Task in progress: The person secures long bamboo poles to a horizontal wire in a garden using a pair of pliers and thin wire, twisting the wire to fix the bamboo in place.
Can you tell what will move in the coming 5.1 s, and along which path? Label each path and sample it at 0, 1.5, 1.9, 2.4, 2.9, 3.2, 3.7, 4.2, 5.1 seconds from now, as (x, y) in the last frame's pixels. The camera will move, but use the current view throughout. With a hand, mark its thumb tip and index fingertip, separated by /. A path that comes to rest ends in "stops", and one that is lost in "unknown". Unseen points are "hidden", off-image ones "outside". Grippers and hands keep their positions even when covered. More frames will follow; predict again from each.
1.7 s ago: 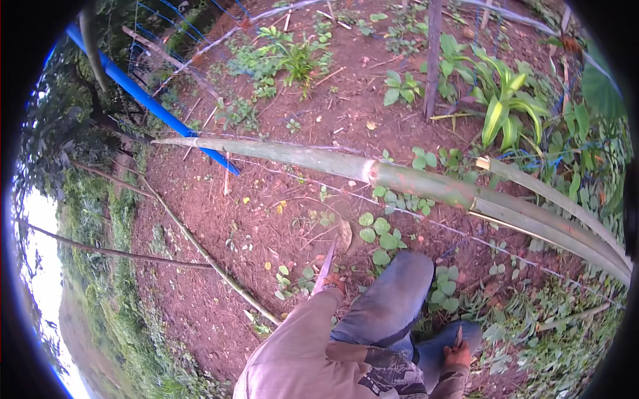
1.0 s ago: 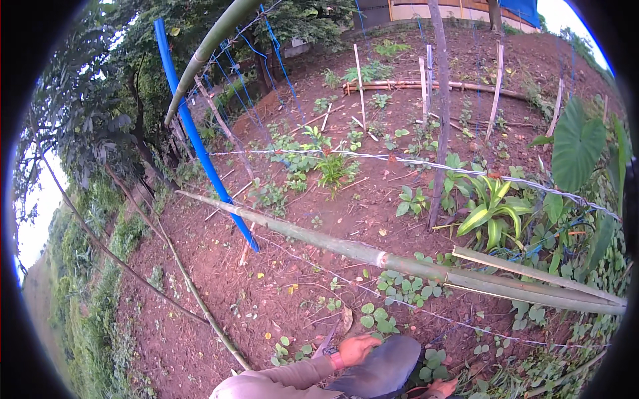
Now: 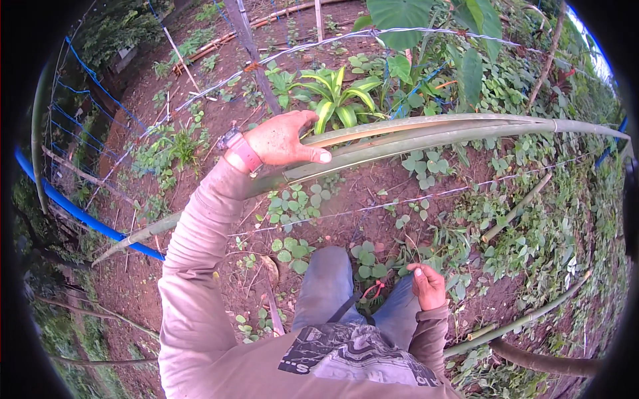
thin tie wire: (413, 254) (347, 196) (349, 193) (343, 197) (340, 242) (341, 238) (343, 225) (354, 217) (339, 162)
long split green bamboo pole: (319, 157) (333, 166) (338, 166) (337, 166) (343, 168) (345, 167) stops
left hand: (325, 161)/(317, 117) (323, 180)/(320, 167) (338, 193)/(330, 156) (338, 189)/(338, 159) (334, 183)/(338, 158) (333, 181)/(337, 157) (331, 178)/(337, 153) (334, 180)/(335, 156) (328, 178)/(332, 155)
right hand: (418, 268)/(409, 267) (357, 213)/(352, 209) (355, 205)/(349, 200) (349, 202)/(342, 202) (344, 199)/(338, 210) (346, 207)/(335, 209) (337, 150)/(332, 183) (335, 172)/(336, 188) (331, 147)/(339, 149)

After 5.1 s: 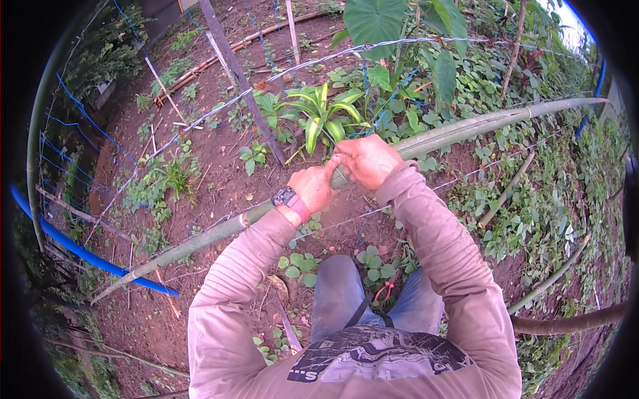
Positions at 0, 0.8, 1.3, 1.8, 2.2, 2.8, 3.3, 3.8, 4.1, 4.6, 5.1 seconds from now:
red and black pliers: (386, 289) (386, 289) (386, 289) (386, 289) (386, 289) (405, 283) (363, 169) (369, 215) (369, 205) (346, 172) (393, 242)
thin tie wire: (341, 173) (319, 154) (312, 170) (290, 174) (309, 168) (340, 159) (334, 163) (341, 174) (341, 177) (322, 161) (338, 182)
long split green bamboo pole: (341, 174) (333, 174) (319, 172) (297, 174) (321, 182) (353, 171) (339, 175) stops
left hand: (332, 189)/(333, 167) (326, 191)/(325, 169) (317, 181)/(320, 157) (301, 185)/(296, 158) (318, 189)/(318, 167) (344, 186)/(347, 159) (331, 187)/(329, 168) (332, 189)/(331, 167) (330, 190)/(332, 168) (333, 191)/(327, 176) (330, 191)/(329, 171)
right hand: (335, 159)/(342, 159) (336, 174)/(334, 164) (468, 270)/(469, 273) (424, 269)/(424, 270) (381, 291)/(386, 294) (388, 288)/(391, 289) (354, 181)/(354, 165) (367, 219)/(362, 203) (370, 213)/(360, 193) (347, 183)/(349, 167) (380, 239)/(376, 234)

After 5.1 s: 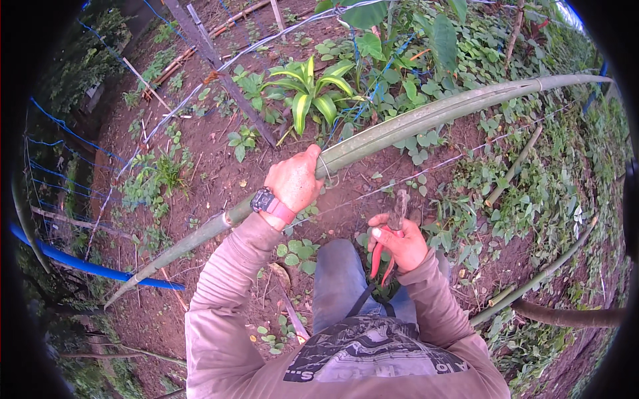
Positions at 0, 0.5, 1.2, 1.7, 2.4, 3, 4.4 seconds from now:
red and black pliers: (390, 234) (364, 264) (356, 225) (355, 223) (328, 134) (284, 105) (351, 232)
thin tie wire: (326, 169) (320, 167) (321, 170) (320, 169) (322, 161) (315, 163) (298, 153)
left hand: (318, 179)/(315, 157) (315, 180)/(310, 157) (314, 178)/(311, 158) (315, 177)/(311, 156) (318, 176)/(312, 155) (318, 176)/(313, 154) (319, 164)/(311, 153)
right hand: (375, 231)/(372, 224) (368, 297)/(355, 273) (368, 256)/(345, 225) (374, 252)/(339, 222) (334, 177)/(335, 115) (313, 140)/(292, 97) (355, 264)/(339, 231)

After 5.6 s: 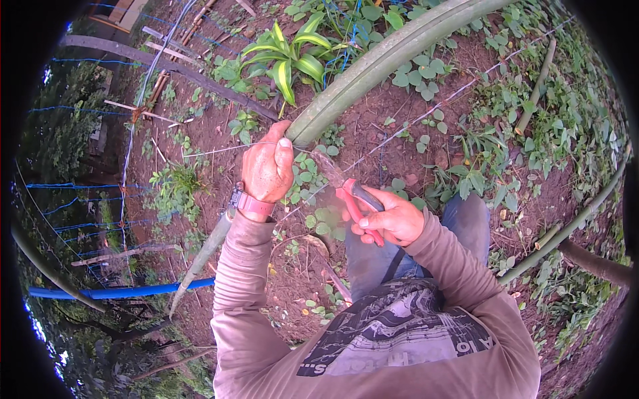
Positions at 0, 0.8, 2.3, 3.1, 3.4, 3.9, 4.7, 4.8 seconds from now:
red and black pliers: (347, 190) (342, 192) (339, 189) (352, 178) (350, 156) (404, 145) (345, 199) (335, 198)
thin tie wire: (292, 146) (295, 148) (224, 141) (292, 150) (310, 154) (295, 143) (313, 145) (311, 146)
long split green bamboo pole: (302, 135) (302, 133) (286, 142) stops
left hand: (285, 138)/(289, 125) (286, 138)/(289, 122) (238, 152)/(258, 140) (281, 198)/(287, 183) (309, 186)/(316, 180) (355, 139)/(359, 127) (347, 143)/(356, 141) (348, 144)/(356, 139)
right hand: (362, 226)/(341, 193) (354, 230)/(335, 195) (350, 227)/(334, 196) (378, 216)/(353, 168) (397, 181)/(352, 148) (363, 178)/(328, 144) (372, 233)/(334, 208) (365, 231)/(327, 206)

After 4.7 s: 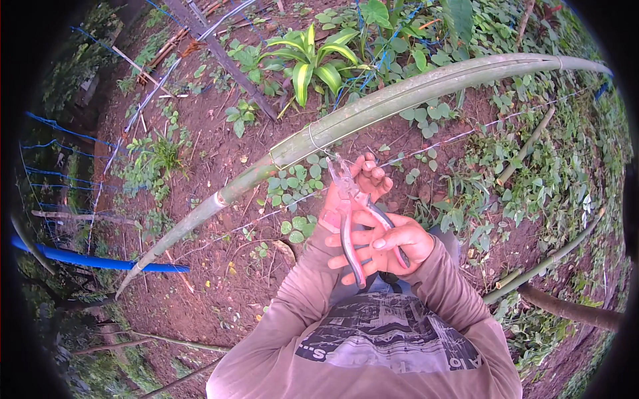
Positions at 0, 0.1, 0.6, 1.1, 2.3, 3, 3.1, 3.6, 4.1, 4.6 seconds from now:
red and black pliers: (356, 207) (348, 205) (337, 201) (343, 200) (403, 160) (388, 138) (384, 141) (369, 143) stops
thin tie wire: (323, 151) (321, 152) (324, 153) (324, 156) (316, 153) (304, 154) (305, 154) stops
left hand: (356, 158)/(366, 158) (357, 159)/(367, 156) (364, 161)/(375, 157) (369, 161)/(379, 169) (361, 171)/(359, 153) (369, 168)/(375, 169) (370, 169)/(376, 171) (373, 170)/(381, 172) (373, 168)/(378, 172) (372, 169)/(377, 165)
right hand: (381, 243)/(339, 215) (377, 240)/(333, 211) (344, 242)/(317, 217) (353, 239)/(348, 206) (440, 181)/(428, 162) (424, 133)/(421, 125) (422, 136)/(417, 128) (399, 141)/(393, 130) (419, 137)/(403, 111) (402, 132)/(399, 113)

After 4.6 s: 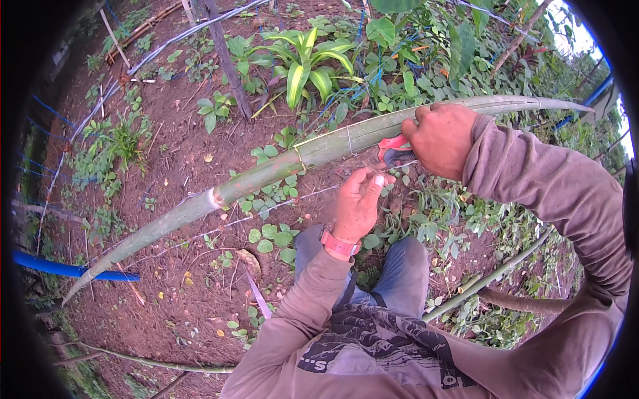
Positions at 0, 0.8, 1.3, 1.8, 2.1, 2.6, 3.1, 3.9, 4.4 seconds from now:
red and black pliers: (390, 153) (375, 153) (366, 190) (359, 234) (381, 240) (372, 209) (372, 208) (377, 213) (363, 207)
thin tie wire: (352, 152) (351, 152) (367, 143) (367, 143) (367, 143) (359, 144) (354, 147) (349, 145) (349, 145)
long split green bamboo pole: (347, 140) (347, 140) (347, 140) (347, 140) (347, 140) (342, 141) (344, 141) (339, 143) (334, 144)
left hand: (383, 179)/(385, 176) (361, 173)/(357, 171) (352, 212)/(352, 188) (351, 216)/(352, 226) (342, 235)/(328, 218) (307, 179)/(305, 138) (307, 176)/(307, 138) (304, 178)/(305, 137) (298, 178)/(300, 138)
right hand: (423, 149)/(419, 132) (420, 154)/(417, 121) (406, 201)/(409, 196) (364, 266)/(355, 262) (388, 268)/(370, 258) (384, 234)/(358, 223) (383, 237)/(371, 236) (398, 248)/(369, 232) (387, 238)/(359, 229)

